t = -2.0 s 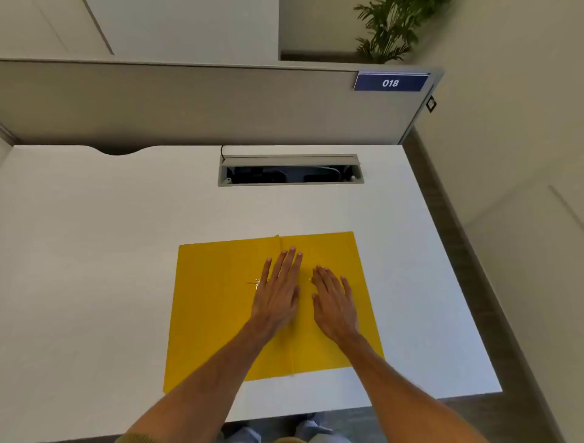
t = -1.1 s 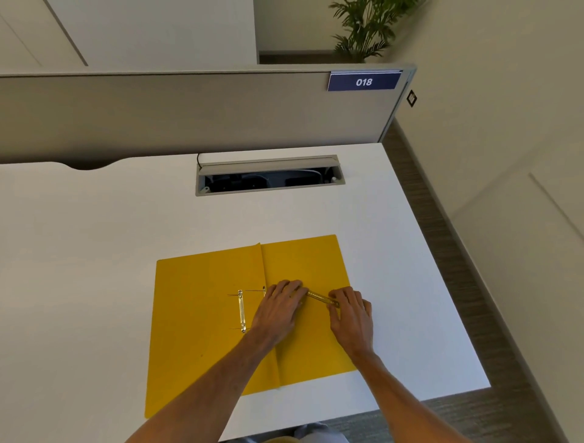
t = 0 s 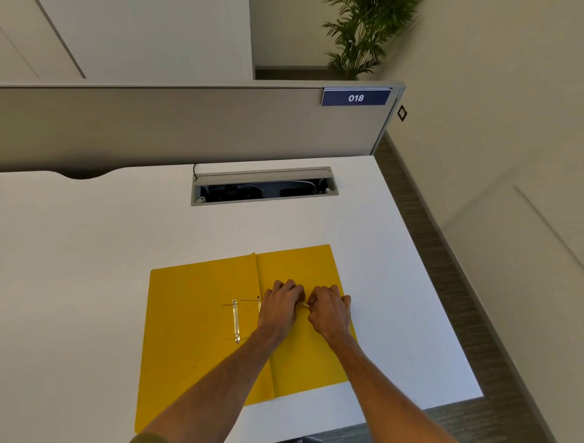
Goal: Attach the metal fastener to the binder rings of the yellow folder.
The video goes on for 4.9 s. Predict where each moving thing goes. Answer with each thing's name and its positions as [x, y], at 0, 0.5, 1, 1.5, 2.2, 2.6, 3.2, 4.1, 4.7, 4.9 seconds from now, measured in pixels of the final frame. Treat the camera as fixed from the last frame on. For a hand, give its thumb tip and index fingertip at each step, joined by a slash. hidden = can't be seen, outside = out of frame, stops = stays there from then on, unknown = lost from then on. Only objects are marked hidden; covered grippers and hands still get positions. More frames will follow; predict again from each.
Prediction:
gold metal fastener bar: [306, 305] [307, 306] [306, 311] [296, 311] [255, 319] [267, 315] [281, 320] [272, 312] [265, 318] [262, 320]
left hand: [299, 298]/[304, 290] [297, 302]/[300, 288] [297, 307]/[295, 298] [291, 294]/[288, 287] [238, 320]/[246, 313] [247, 331]/[257, 305] [268, 336]/[269, 324] [263, 344]/[264, 322] [240, 320]/[239, 301] [248, 309]/[246, 294]
right hand: [316, 305]/[312, 300] [323, 310]/[322, 303] [325, 312]/[321, 306] [310, 314]/[306, 312] [268, 321]/[265, 318] [271, 318]/[273, 320] [280, 321]/[283, 317] [272, 313]/[276, 309] [267, 320]/[267, 314] [265, 320]/[266, 315]

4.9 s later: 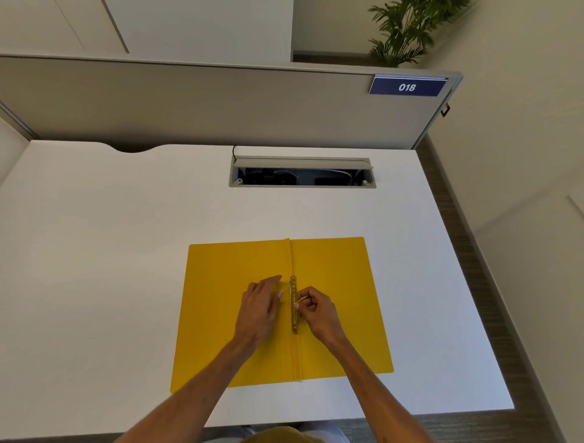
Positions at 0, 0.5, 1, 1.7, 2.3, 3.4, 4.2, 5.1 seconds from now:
left hand: [281, 293]/[279, 278] [286, 288]/[290, 279] [287, 293]/[293, 281] [289, 289]/[296, 278] [288, 287]/[293, 281] [284, 287]/[287, 270] [286, 309]/[294, 295] [294, 313]/[295, 299]
right hand: [297, 305]/[297, 300] [297, 304]/[298, 300] [297, 303]/[295, 299] [297, 302]/[296, 299] [298, 302]/[297, 298] [297, 300]/[296, 298] [304, 301]/[302, 306] [302, 329]/[297, 325]

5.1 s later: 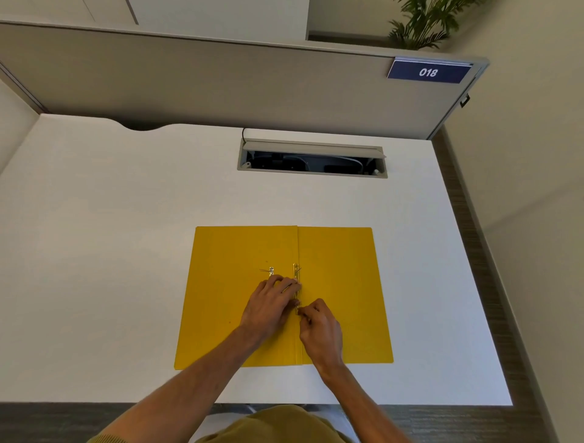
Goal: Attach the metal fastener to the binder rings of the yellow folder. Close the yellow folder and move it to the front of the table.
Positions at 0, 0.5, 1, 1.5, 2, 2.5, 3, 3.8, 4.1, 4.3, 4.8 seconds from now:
left hand: [297, 300]/[299, 286] [297, 300]/[298, 286] [298, 299]/[299, 286] [298, 300]/[297, 286] [297, 299]/[296, 285] [288, 302]/[297, 284] [288, 304]/[299, 282] [265, 296]/[274, 277] [212, 298]/[205, 280] [205, 305]/[191, 285] [192, 277]/[183, 278]
right hand: [304, 315]/[300, 311] [300, 322]/[297, 321] [309, 314]/[307, 311] [306, 259]/[305, 260] [303, 253]/[303, 255] [291, 254]/[290, 254] [301, 253]/[299, 252] [290, 273]/[288, 258] [258, 311]/[254, 279] [252, 314]/[253, 282] [250, 318]/[253, 283]

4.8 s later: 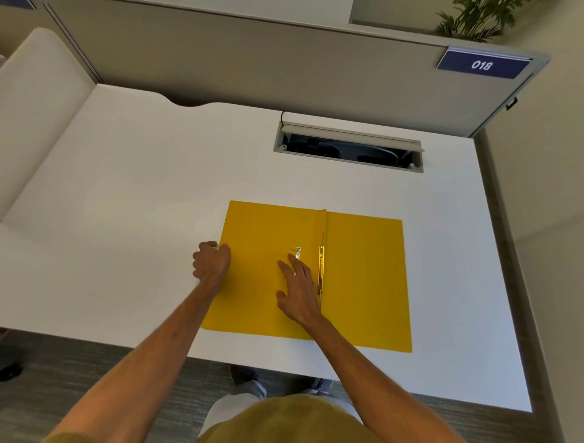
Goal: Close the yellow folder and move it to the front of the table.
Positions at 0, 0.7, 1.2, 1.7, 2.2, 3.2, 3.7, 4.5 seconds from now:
yellow folder: [311, 274] [339, 273] [373, 279] [365, 282] [367, 281] [333, 257] [251, 212] [230, 153]
left hand: [224, 247]/[216, 248] [303, 208]/[315, 212] [365, 285]/[368, 259] [358, 292]/[360, 264] [340, 283]/[326, 256] [297, 247]/[287, 231] [203, 196]/[196, 192] [198, 138]/[190, 133]
right hand: [276, 291]/[282, 259] [352, 239]/[347, 231] [424, 274]/[428, 267] [392, 293]/[402, 273] [405, 299]/[420, 279] [372, 264]/[372, 260] [287, 208]/[290, 205] [257, 147]/[267, 140]

